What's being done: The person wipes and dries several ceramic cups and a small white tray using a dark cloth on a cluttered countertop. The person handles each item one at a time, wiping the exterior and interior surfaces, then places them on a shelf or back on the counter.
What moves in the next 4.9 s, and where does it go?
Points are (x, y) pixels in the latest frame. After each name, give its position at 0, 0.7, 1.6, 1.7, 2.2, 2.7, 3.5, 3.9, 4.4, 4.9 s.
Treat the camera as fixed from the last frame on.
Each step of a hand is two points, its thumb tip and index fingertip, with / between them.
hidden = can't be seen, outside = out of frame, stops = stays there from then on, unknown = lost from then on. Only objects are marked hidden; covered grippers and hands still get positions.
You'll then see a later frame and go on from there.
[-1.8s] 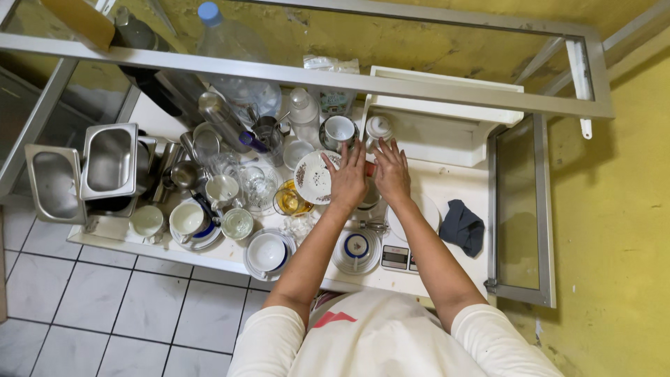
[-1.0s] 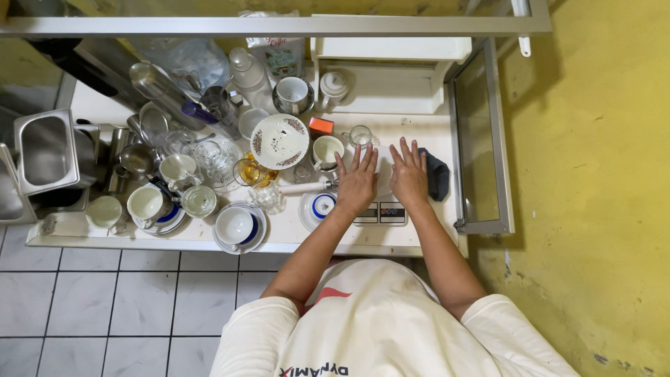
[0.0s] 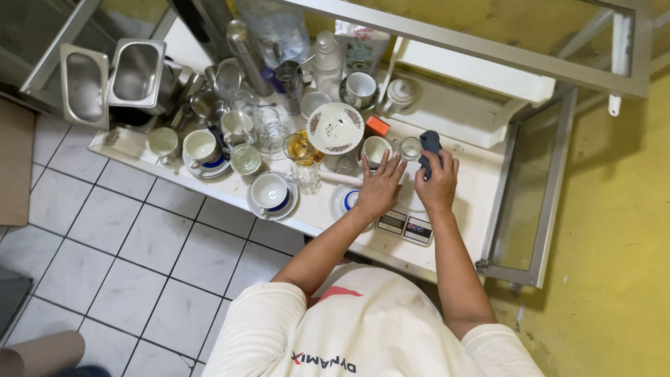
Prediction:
dark grey cloth: (429, 147) (314, 131) (254, 130) (254, 130) (260, 131) (257, 132) (249, 129) (247, 117) (314, 114) (385, 137)
white cup with brown floral pattern: (201, 147) (201, 147) (201, 147) (207, 147) (204, 148) (204, 150) (195, 138) (225, 133) (293, 126) (365, 142)
left hand: (399, 188)/(404, 161) (311, 167)/(308, 142) (210, 166)/(206, 156) (211, 166)/(208, 159) (206, 163)/(207, 163) (204, 164)/(207, 164) (198, 157)/(199, 149) (233, 145)/(234, 136) (294, 143)/(298, 134) (351, 144)/(356, 141)
right hand: (425, 170)/(424, 153) (314, 152)/(308, 139) (251, 152)/(241, 132) (250, 152)/(240, 133) (254, 153)/(245, 133) (252, 154)/(242, 135) (242, 146)/(237, 121) (230, 140)/(233, 116) (305, 128)/(310, 110) (391, 117)/(375, 116)

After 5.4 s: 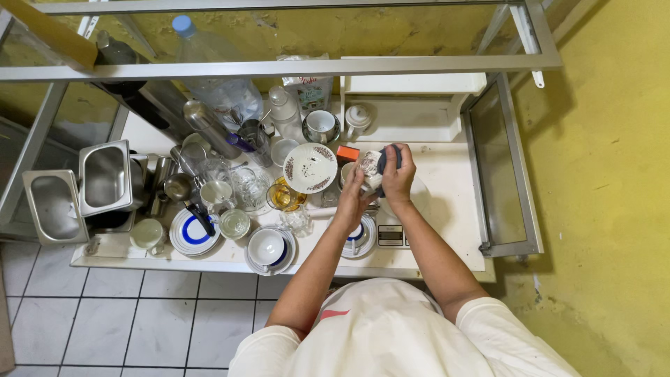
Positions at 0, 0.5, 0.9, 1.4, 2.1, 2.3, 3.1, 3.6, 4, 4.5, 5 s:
dark grey cloth: (387, 160) (395, 164) (374, 176) (392, 196) (393, 192) (390, 206) (409, 183) (411, 155) (378, 161) (377, 163) (400, 167)
white cup with brown floral pattern: (371, 168) (370, 178) (360, 176) (383, 178) (383, 177) (387, 178) (388, 175) (374, 171) (366, 169) (367, 169) (382, 166)
left hand: (359, 171)/(361, 159) (355, 171)/(360, 165) (348, 160)/(359, 163) (378, 164)/(374, 164) (375, 158)/(381, 167) (381, 162)/(379, 164) (389, 201)/(391, 155) (387, 184)/(365, 156) (381, 183)/(365, 152) (385, 183)/(365, 151) (398, 178)/(380, 151)
right hand: (390, 148)/(388, 150) (403, 151)/(406, 149) (368, 202)/(374, 172) (376, 189)/(374, 174) (376, 192)/(386, 168) (389, 175)/(380, 169) (393, 177)/(386, 169) (391, 157)/(402, 149) (376, 169)/(372, 153) (376, 172)/(372, 160) (408, 152)/(404, 152)

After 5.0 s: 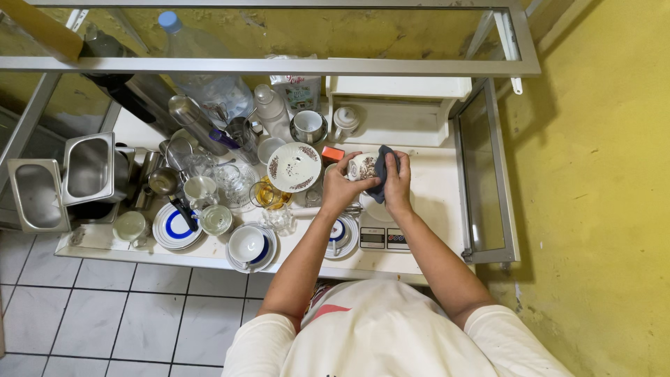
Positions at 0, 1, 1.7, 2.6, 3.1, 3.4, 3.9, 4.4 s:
dark grey cloth: (382, 171) (382, 195) (409, 157) (396, 151) (381, 144) (372, 161) (372, 152) (379, 161)
white cup with brown floral pattern: (362, 169) (365, 169) (365, 160) (364, 165) (360, 161) (356, 156) stops
left hand: (377, 181)/(362, 154) (369, 174)/(364, 167) (364, 156)/(362, 154) (355, 153)/(364, 155) (351, 149)/(364, 153) (345, 145)/(367, 149) (356, 152)/(363, 154) (372, 170)/(349, 142)
right hand: (391, 156)/(387, 155) (369, 170)/(364, 170) (410, 143)/(410, 147) (407, 135)/(402, 136) (379, 154)/(379, 144) (369, 171)/(371, 160) (371, 155)/(372, 141) (370, 163)/(373, 147)

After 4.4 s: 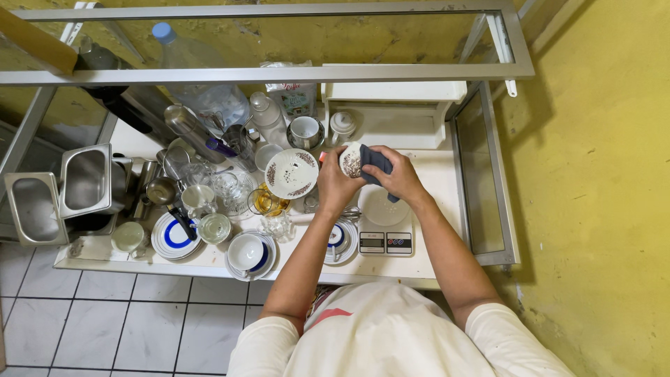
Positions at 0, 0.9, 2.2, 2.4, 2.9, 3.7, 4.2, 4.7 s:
dark grey cloth: (376, 165) (373, 160) (376, 170) (375, 176) (390, 179) (373, 151) (381, 151) (404, 167)
white cup with brown floral pattern: (352, 160) (359, 166) (360, 174) (357, 167) (371, 170) (370, 173) (378, 174) (391, 180)
left hand: (369, 175)/(345, 147) (375, 172)/(362, 142) (357, 160)/(361, 156) (360, 162)/(357, 150) (382, 188)/(369, 151) (381, 185)/(364, 165) (385, 186)/(375, 155) (399, 197)/(391, 162)
right hand: (366, 168)/(370, 152) (376, 167)/(371, 153) (360, 201)/(363, 169) (362, 183)/(361, 159) (374, 167)/(371, 160) (373, 154)/(369, 147) (388, 151)/(382, 145) (406, 154)/(402, 154)

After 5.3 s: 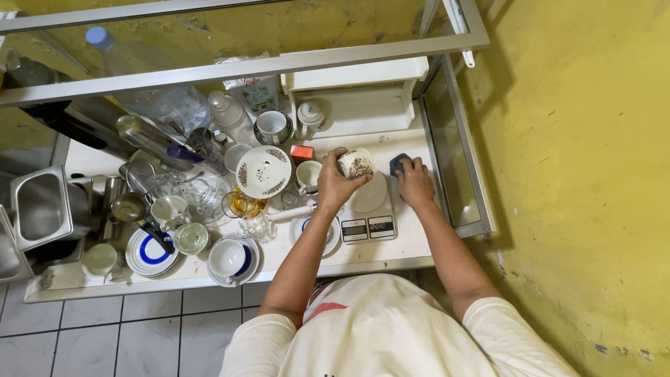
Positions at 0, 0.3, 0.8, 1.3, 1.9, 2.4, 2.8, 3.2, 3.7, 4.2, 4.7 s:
dark grey cloth: (399, 164) (394, 176) (405, 181) stops
white cup with brown floral pattern: (357, 164) (358, 167) (337, 167) (315, 166) (305, 146) (298, 96) (303, 62) (304, 62) (301, 60) (295, 66) (295, 66)
left hand: (370, 177)/(344, 153) (372, 178)/(344, 158) (352, 170)/(322, 165) (331, 166)/(303, 159) (317, 155)/(288, 138) (294, 122)/(284, 105) (298, 104)/(292, 88) (299, 103)/(293, 87) (300, 105)/(293, 88) (289, 121)/(280, 97) (276, 155)/(263, 133)
right hand: (397, 172)/(401, 163) (391, 170)/(397, 161) (352, 190)/(357, 183) (328, 192)/(335, 189) (317, 172)/(317, 167) (306, 121)/(306, 125) (303, 85)/(305, 90) (305, 85)/(305, 88) (302, 87)/(307, 87) (303, 105)/(307, 98) (284, 146)/(277, 133)

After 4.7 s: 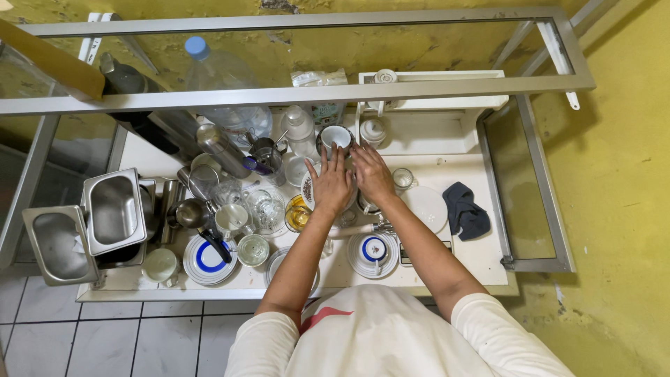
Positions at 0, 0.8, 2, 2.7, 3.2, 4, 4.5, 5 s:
dark grey cloth: (465, 210) (465, 210) (465, 210) (457, 212) (443, 197) (382, 196) (379, 190) (378, 197)
white cup with pink and green print: (335, 139) (337, 140) (375, 183) (377, 193) (379, 190) (358, 194) (356, 188) (357, 187)
left hand: (349, 172)/(338, 148) (334, 169)/(323, 152) (386, 186)/(363, 174) (396, 208)/(363, 178) (394, 204)/(366, 176) (350, 178)/(368, 183) (349, 171)/(363, 179) (348, 169)/(362, 177)
right hand: (357, 164)/(352, 149) (336, 155)/(337, 152) (405, 195)/(405, 186) (462, 221)/(460, 200) (456, 203)/(449, 187) (388, 210)/(383, 197) (387, 195)/(383, 186) (377, 211)/(377, 193)

